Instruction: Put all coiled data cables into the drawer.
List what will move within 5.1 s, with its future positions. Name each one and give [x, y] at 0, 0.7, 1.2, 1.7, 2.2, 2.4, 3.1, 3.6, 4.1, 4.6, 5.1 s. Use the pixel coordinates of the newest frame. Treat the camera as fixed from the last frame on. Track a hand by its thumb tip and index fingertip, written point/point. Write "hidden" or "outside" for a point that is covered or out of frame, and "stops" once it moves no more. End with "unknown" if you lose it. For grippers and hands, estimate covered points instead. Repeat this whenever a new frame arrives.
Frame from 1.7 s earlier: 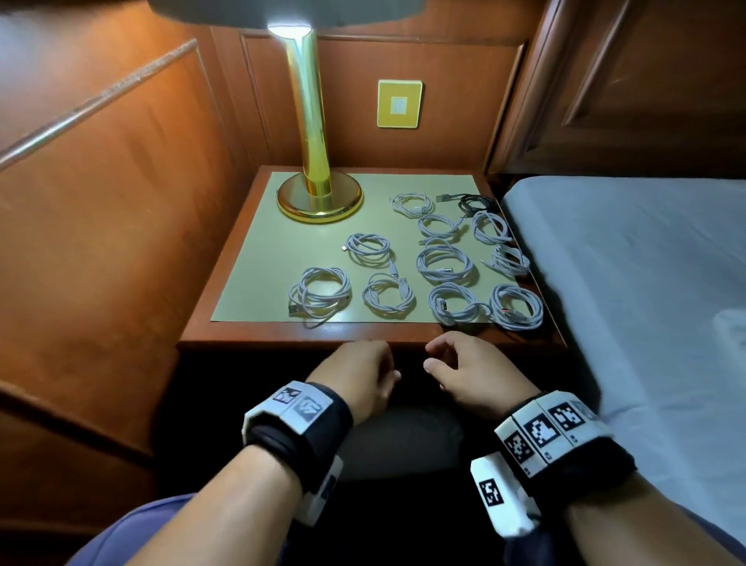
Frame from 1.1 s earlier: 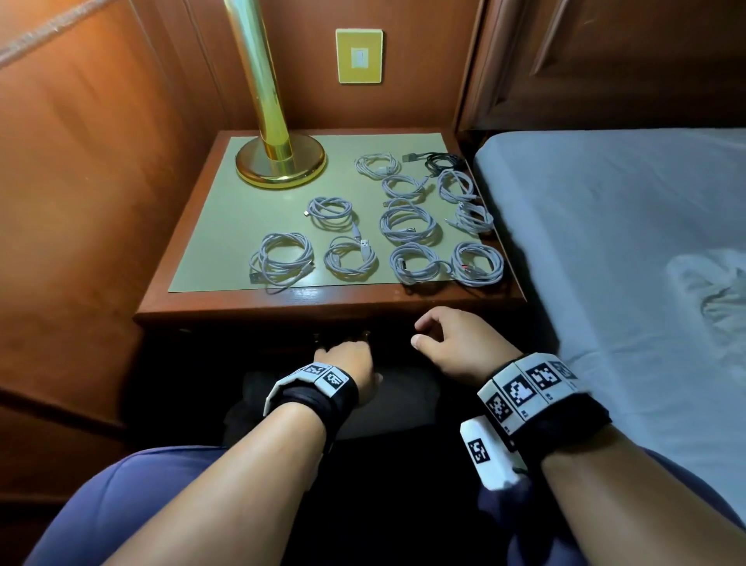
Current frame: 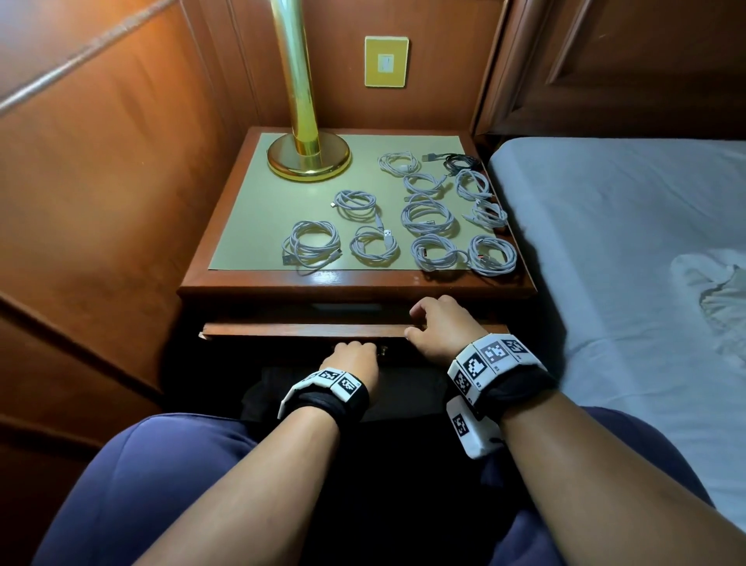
wooden nightstand drawer: [353, 330] [357, 329] [358, 341] [359, 366] [360, 370] [359, 370] [361, 376] [365, 386] stops
coiled white cable: [311, 243] [311, 243] [311, 243] [311, 243] [311, 243] [311, 243] [311, 243] [311, 243] [312, 240] [307, 269] [280, 336]
coiled white cable: [373, 244] [373, 244] [373, 244] [373, 244] [373, 244] [373, 244] [373, 244] [373, 244] [373, 243] [358, 262] [337, 325]
left hand: [373, 366]/[368, 354] [342, 358]/[335, 318] [331, 390]/[331, 352] [319, 430]/[327, 407] [326, 456]/[329, 434] [337, 455]/[340, 423] [347, 453]/[337, 434] [322, 288]/[300, 271] [324, 276]/[307, 247] [310, 299]/[296, 286] [272, 371]/[261, 353]
right hand: [405, 329]/[411, 311] [401, 363]/[402, 316] [412, 393]/[403, 345] [419, 442]/[408, 397] [417, 457]/[410, 416] [402, 462]/[397, 414] [381, 461]/[390, 422] [365, 305]/[381, 273] [364, 280]/[374, 249] [364, 280]/[366, 274] [359, 332]/[356, 328]

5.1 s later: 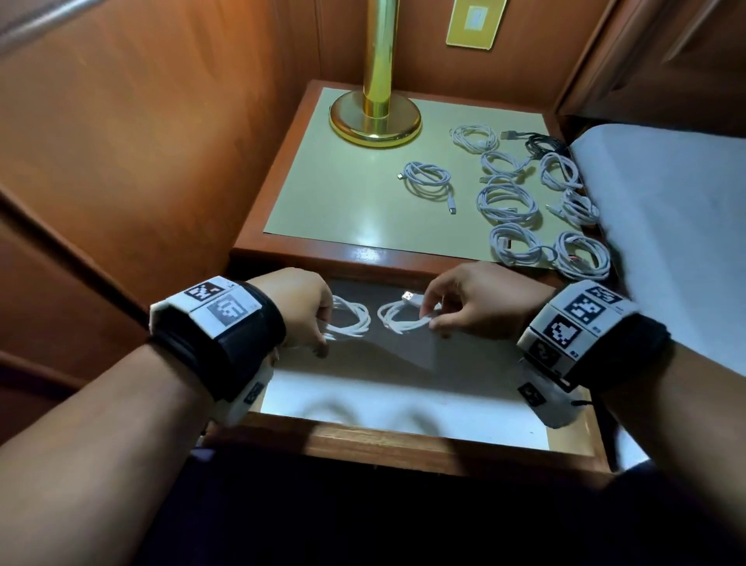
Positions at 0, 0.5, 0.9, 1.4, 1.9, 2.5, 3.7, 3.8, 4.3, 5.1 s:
coiled white cable: [343, 317] [360, 367] [339, 386] [318, 399] stops
coiled white cable: [404, 314] [402, 377] [405, 391] [374, 393] [382, 406] stops
coiled white cable: [515, 244] [515, 244] [515, 244] [515, 244] [515, 244] [515, 244] [466, 312] [456, 325] [445, 367] [447, 396]
coiled white cable: [582, 256] [582, 256] [582, 256] [582, 256] [582, 256] [582, 256] [562, 306] [552, 325] [510, 380] [514, 411]
left hand: [328, 355]/[319, 333] [367, 378]/[336, 361] [349, 382]/[325, 362] [342, 376]/[336, 366] [361, 368]/[375, 378] [472, 222]/[464, 243] [458, 301]/[442, 308] [451, 312]/[431, 320] [441, 360]/[421, 357] [439, 382]/[422, 380]
right hand: [429, 325]/[425, 320] [422, 374]/[415, 377] [435, 387]/[428, 387] [420, 386]/[399, 393] [425, 320]/[418, 316] [627, 250]/[632, 264] [580, 293]/[587, 282] [566, 313]/[574, 302] [515, 365]/[517, 353] [519, 394]/[511, 379]

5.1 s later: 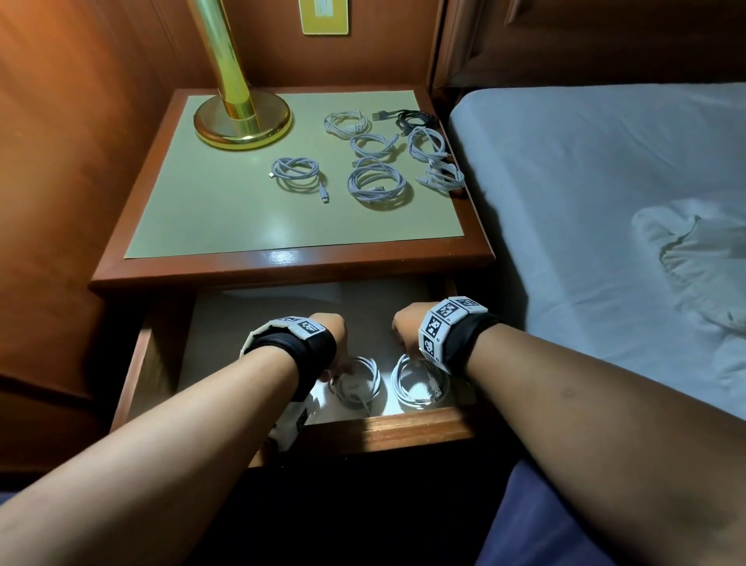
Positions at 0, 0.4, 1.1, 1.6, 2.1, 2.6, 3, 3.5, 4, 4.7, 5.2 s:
coiled white cable: [296, 173] [296, 173] [297, 170] [292, 204] [196, 337] [229, 337] [229, 350] [226, 348] hidden hidden hidden
coiled white cable: [377, 183] [377, 183] [375, 182] [377, 201] [306, 303] [299, 337] [290, 345] stops
left hand: [344, 369]/[328, 370] [345, 268]/[327, 283] [313, 226]/[289, 156] [288, 222]/[282, 208] [193, 356]/[180, 354] [230, 345]/[213, 337] [207, 353]/[205, 342] [203, 351]/[205, 341] [293, 257]/[287, 255] [386, 209]/[373, 134] [390, 196]/[368, 147]
right hand: [419, 362]/[412, 350] [367, 280]/[378, 280] [380, 221]/[387, 171] [385, 225]/[387, 212] [324, 314]/[325, 305] [304, 339]/[307, 330] [298, 355]/[297, 346] [288, 328]/[284, 322] [421, 218]/[429, 213] [450, 213]/[452, 167] [444, 208]/[442, 190]

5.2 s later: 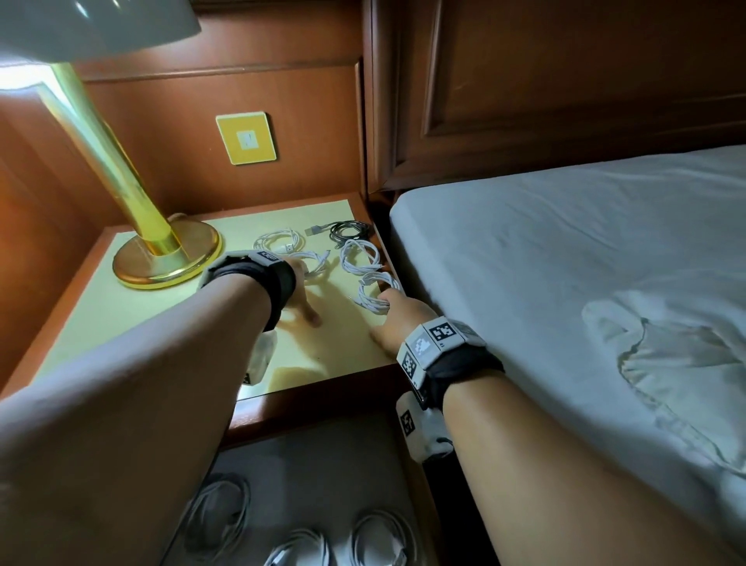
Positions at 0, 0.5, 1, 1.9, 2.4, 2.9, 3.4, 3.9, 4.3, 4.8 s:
coiled white cable: [305, 264] [301, 297] [265, 398] [301, 472] [299, 491] [292, 491] stops
coiled white cable: [377, 292] [377, 310] [341, 404] [364, 456] [362, 477] [360, 468] stops
coiled off-white cable: [279, 243] [279, 243] [279, 243] [279, 243] [279, 243] [279, 243] [279, 243] [289, 244] [286, 295] [169, 474]
coiled white cable: [360, 257] [360, 257] [360, 257] [360, 257] [360, 257] [360, 257] [360, 257] [360, 257] [342, 294] [287, 454]
left hand: [324, 320]/[299, 268] [298, 333]/[289, 311] [247, 444]/[238, 438] [278, 494]/[275, 501] [282, 517]/[279, 519] [252, 379]/[237, 370] [291, 337]/[259, 300] [300, 315]/[276, 266] [277, 317]/[260, 314] [142, 562]/outside
right hand: [382, 328]/[380, 305] [382, 336]/[377, 330] [340, 440]/[351, 440] [370, 452]/[377, 465] [365, 484]/[359, 488] [360, 374]/[359, 379] [343, 320]/[372, 270] [352, 304]/[365, 256] [352, 321]/[348, 312] [284, 507]/[299, 491]

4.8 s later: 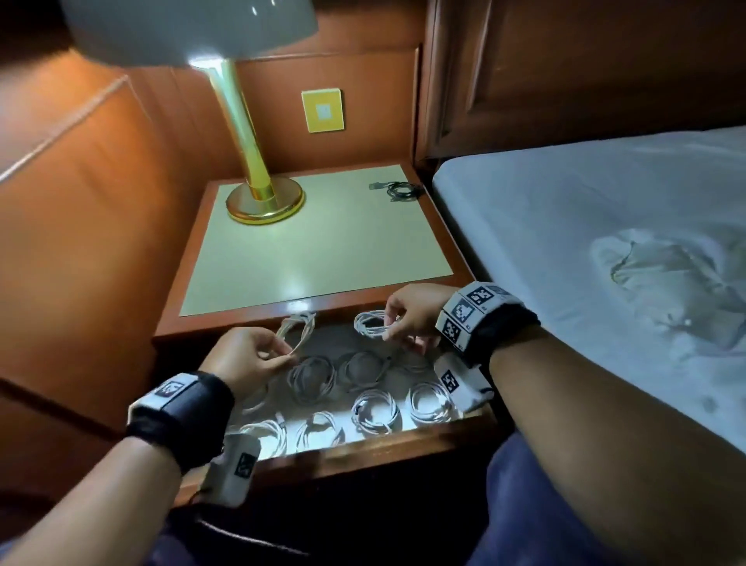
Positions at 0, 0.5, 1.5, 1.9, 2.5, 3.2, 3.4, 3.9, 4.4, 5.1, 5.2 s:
coiled off-white cable: [296, 331] [273, 386] [294, 409] stops
coiled white cable: [374, 323] [384, 375] [405, 393] stops
coiled black cable: [403, 190] [403, 190] [403, 190] [403, 190] [403, 190] [404, 204] [405, 224] [375, 306] [345, 389] stops
left hand: [298, 362]/[286, 367] [272, 411]/[256, 412] [290, 410]/[272, 403] [289, 315]/[280, 312] [317, 261]/[293, 246] [322, 245]/[303, 227] [323, 256]/[308, 242] [307, 328]/[304, 327] [265, 389]/[269, 384] [267, 341]/[265, 339] [272, 338]/[268, 338]
right hand: [385, 336]/[391, 331] [392, 375]/[393, 377] [397, 379]/[401, 386] [385, 285]/[385, 274] [402, 239]/[417, 229] [392, 223]/[408, 201] [405, 234]/[410, 225] [371, 313]/[372, 316] [342, 397]/[344, 398] [324, 365]/[332, 372] [323, 365]/[333, 372]

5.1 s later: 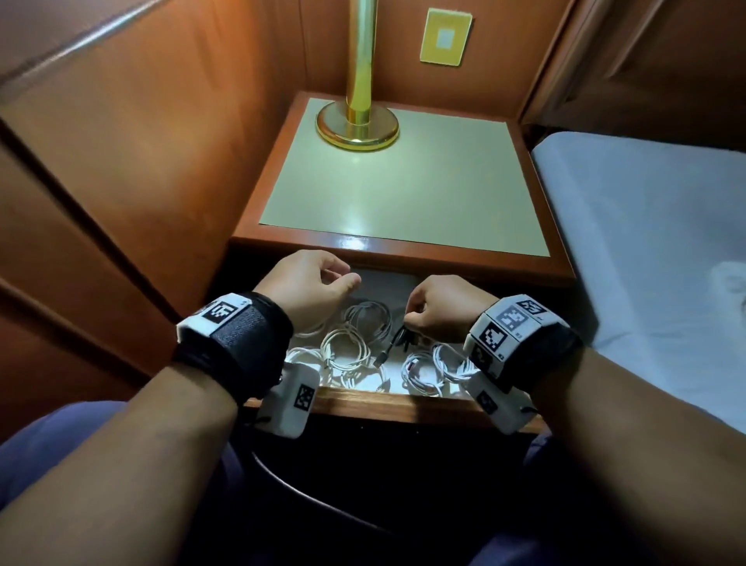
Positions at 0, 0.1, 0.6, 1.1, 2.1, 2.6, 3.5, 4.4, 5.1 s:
wooden nightstand drawer: [387, 356] [387, 356] [387, 356] [387, 356] [380, 351] [380, 357] [379, 360] [380, 352] [386, 330]
left hand: [359, 273]/[351, 270] [363, 271]/[354, 271] [362, 272]/[352, 273] [365, 279]/[355, 280] [402, 417]/[398, 381] [378, 421]/[373, 405] [375, 413]/[379, 404] [373, 390]/[364, 379] [374, 364]/[371, 249]
right hand: [402, 314]/[406, 322] [401, 314]/[407, 323] [406, 324]/[395, 331] [417, 325]/[411, 321] [423, 410]/[422, 392] [419, 406]/[415, 393] [416, 399]/[410, 393] [430, 387]/[421, 359] [426, 367]/[428, 260]

